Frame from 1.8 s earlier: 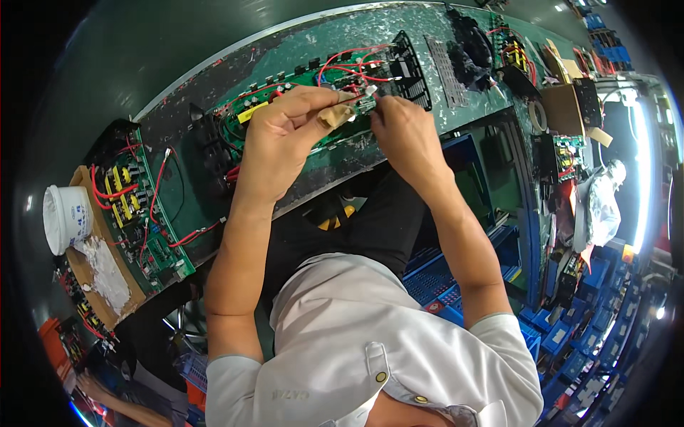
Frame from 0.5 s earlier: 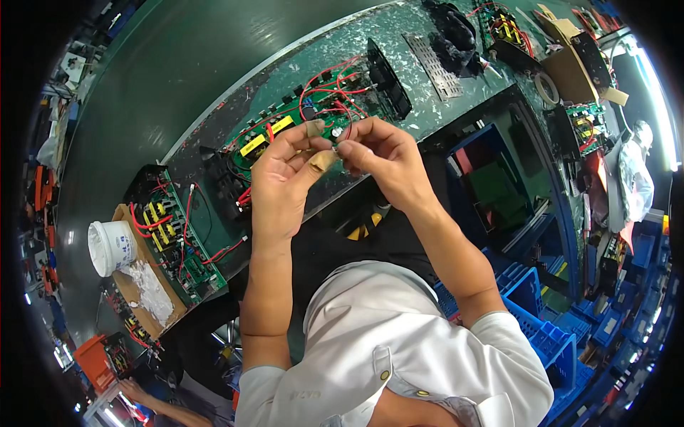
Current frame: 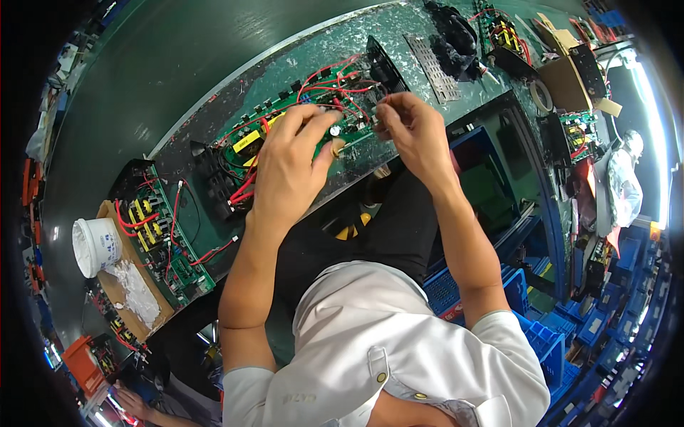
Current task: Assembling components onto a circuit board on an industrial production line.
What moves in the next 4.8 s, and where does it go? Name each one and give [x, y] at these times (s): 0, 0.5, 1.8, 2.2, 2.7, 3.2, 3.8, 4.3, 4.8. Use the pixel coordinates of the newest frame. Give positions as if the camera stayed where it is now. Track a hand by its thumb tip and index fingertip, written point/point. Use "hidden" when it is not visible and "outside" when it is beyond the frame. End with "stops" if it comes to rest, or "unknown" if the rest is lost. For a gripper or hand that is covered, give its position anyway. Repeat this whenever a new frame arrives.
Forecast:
glue tube with white nozzle: [486, 73] [486, 73] [472, 57] [480, 83] [453, 122] [401, 138] [379, 131] stops
dark stained cloth: [455, 43] [455, 43] [451, 37] [504, 63] [487, 114] [447, 130] [421, 133] stops
left hand: [334, 147]/[334, 120] [335, 157]/[339, 137] [344, 263]/[346, 251] [349, 271]/[353, 255] [370, 275]/[387, 264] [395, 280]/[404, 267] [331, 142]/[334, 117] unknown
right hand: [378, 111]/[378, 112] [370, 123]/[376, 120] [459, 62]/[465, 61] [488, 72]/[494, 80] [478, 117]/[464, 118] [414, 134]/[414, 125] [402, 146]/[393, 135] [403, 149]/[396, 137] [391, 153]/[392, 142]

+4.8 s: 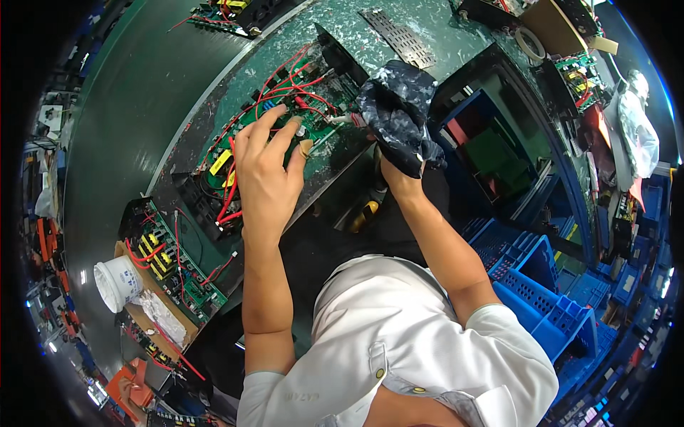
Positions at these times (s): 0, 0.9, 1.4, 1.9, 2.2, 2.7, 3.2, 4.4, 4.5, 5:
glue tube with white nozzle: [355, 120] [439, 15] [437, 21] stops
dark stained cloth: [399, 113] outside stops
perforated dark plate: [397, 39] [397, 39] [389, 35] [263, 9] [250, 103] [244, 116] [233, 126] outside [334, 57] [290, 195]
right hand: [374, 138]/[372, 127] [439, 5]/outside [399, 40]/[420, 32] [284, 7]/outside [264, 84]/[247, 91] [274, 91]/[253, 97] [252, 109]/[236, 115] [289, 2]/outside [352, 63]/[338, 38] [328, 177]/[325, 171]

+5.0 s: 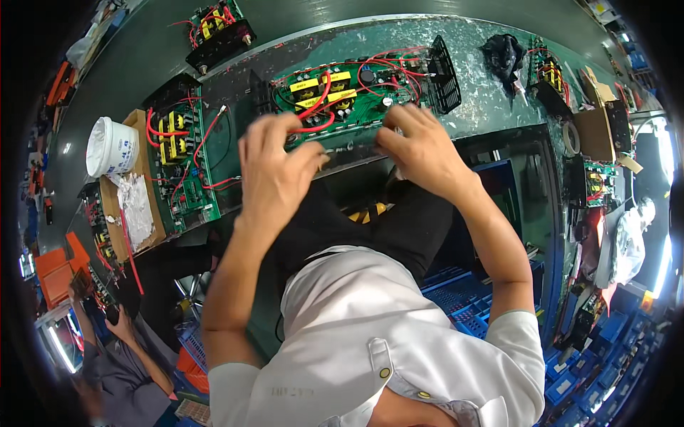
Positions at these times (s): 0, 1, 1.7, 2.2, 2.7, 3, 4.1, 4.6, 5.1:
green circuit board with yellow transformers and red wires: [355, 92] [355, 92] [355, 92] [355, 92] [355, 92] [355, 92] [333, 78] [78, 203] hidden
perforated dark plate: [351, 146] [349, 122] [354, 108] [355, 115] [352, 113] [353, 108] [452, 109] [486, 80] [486, 80]
left hand: [317, 160]/[312, 148] [321, 137]/[313, 126] [320, 121]/[308, 113] [329, 125]/[318, 116] [324, 124]/[317, 111] [320, 120]/[310, 110] [263, 85]/[229, 48] [86, 245]/[85, 248] [82, 164]/[70, 163]
right hand: [387, 151]/[390, 144] [379, 118]/[389, 109] [382, 107]/[387, 94] [378, 112]/[383, 96] [380, 110]/[380, 94] [375, 104]/[375, 90] [472, 89]/[484, 75] [459, 93]/[470, 79] [470, 102]/[479, 89]

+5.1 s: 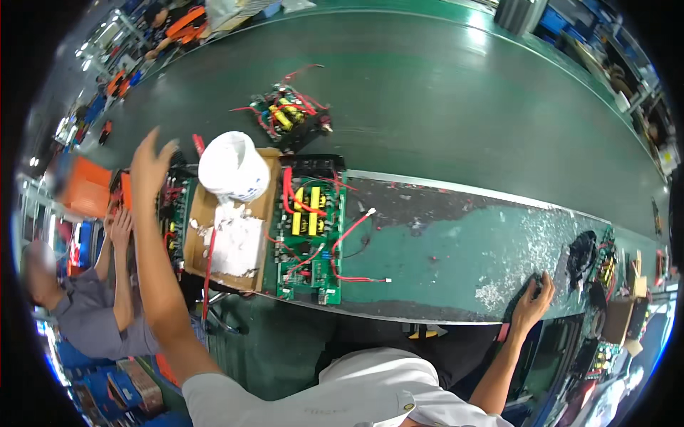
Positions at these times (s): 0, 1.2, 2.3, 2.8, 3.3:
green circuit board with yellow transformers and red wires: [290, 115] [456, 121] [466, 264] stops
left hand: [172, 145]/[157, 130] [396, 163]/[426, 138] [416, 18]/[457, 25] [510, 127]/[508, 118] [479, 185]/[479, 175]
right hand: [535, 283]/[546, 274] [527, 277]/[535, 271] [402, 321]/[384, 285] [401, 372]/[384, 350] unknown

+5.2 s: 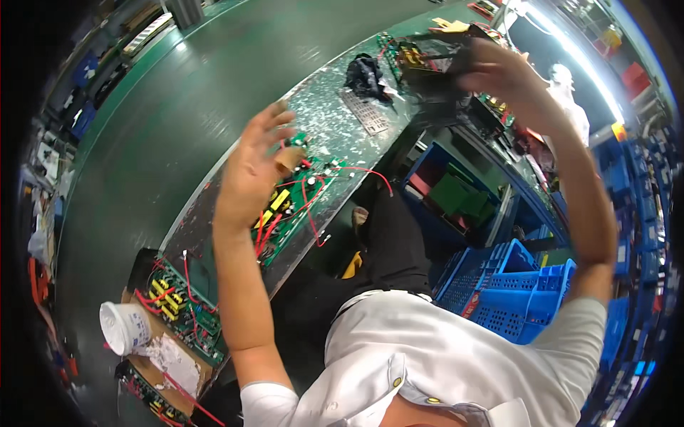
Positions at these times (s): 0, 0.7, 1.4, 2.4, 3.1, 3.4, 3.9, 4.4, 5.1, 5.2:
black vented end panel: [447, 85] [116, 83] [281, 126] [319, 122] [301, 123] [297, 131] [301, 125] [322, 115] [302, 123] [301, 124]
left hand: [290, 150]/[281, 111] [120, 94]/[120, 83] [260, 123]/[269, 108] [289, 133]/[285, 126] [290, 135]/[288, 128] [285, 137]/[284, 129] [247, 190]/[240, 182] [262, 176]/[259, 174] [249, 145]/[248, 133] [271, 139]/[269, 130]
right hand: [476, 85]/[461, 56] [256, 263]/[229, 253] [317, 126]/[323, 85] [316, 111]/[306, 114] [298, 126]/[297, 114] [293, 132]/[295, 114] [298, 129]/[297, 117] [315, 119]/[314, 114] [301, 129]/[300, 121] [301, 131]/[297, 122]

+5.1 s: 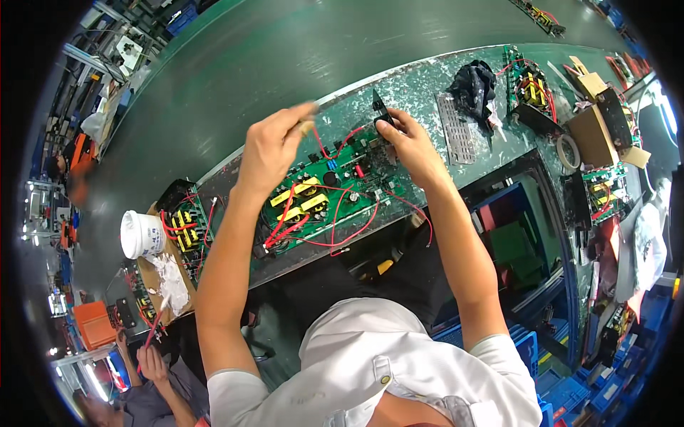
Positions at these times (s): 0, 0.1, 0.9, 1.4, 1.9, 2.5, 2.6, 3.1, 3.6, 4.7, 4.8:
black vented end panel: [384, 115] [382, 116] [374, 125] [376, 123] [375, 125] [392, 116] [390, 118] [395, 115] [393, 138] stops
left hand: [309, 126]/[313, 111] [335, 128]/[337, 115] [360, 147]/[361, 138] [361, 147]/[363, 139] [361, 149]/[362, 142] [374, 267]/[384, 235] [359, 295]/[367, 266] [385, 388]/[376, 371] [342, 256]/[354, 235] [329, 227]/[333, 209] [315, 222]/[319, 203]
right hand: [377, 125]/[382, 112] [376, 127]/[379, 113] [367, 131]/[371, 112] [373, 127]/[368, 114] [370, 133]/[378, 113] [388, 124]/[392, 103] [384, 125]/[390, 107] [387, 124]/[393, 108] [390, 380]/[379, 377] [411, 295]/[415, 251] [403, 338]/[406, 281]

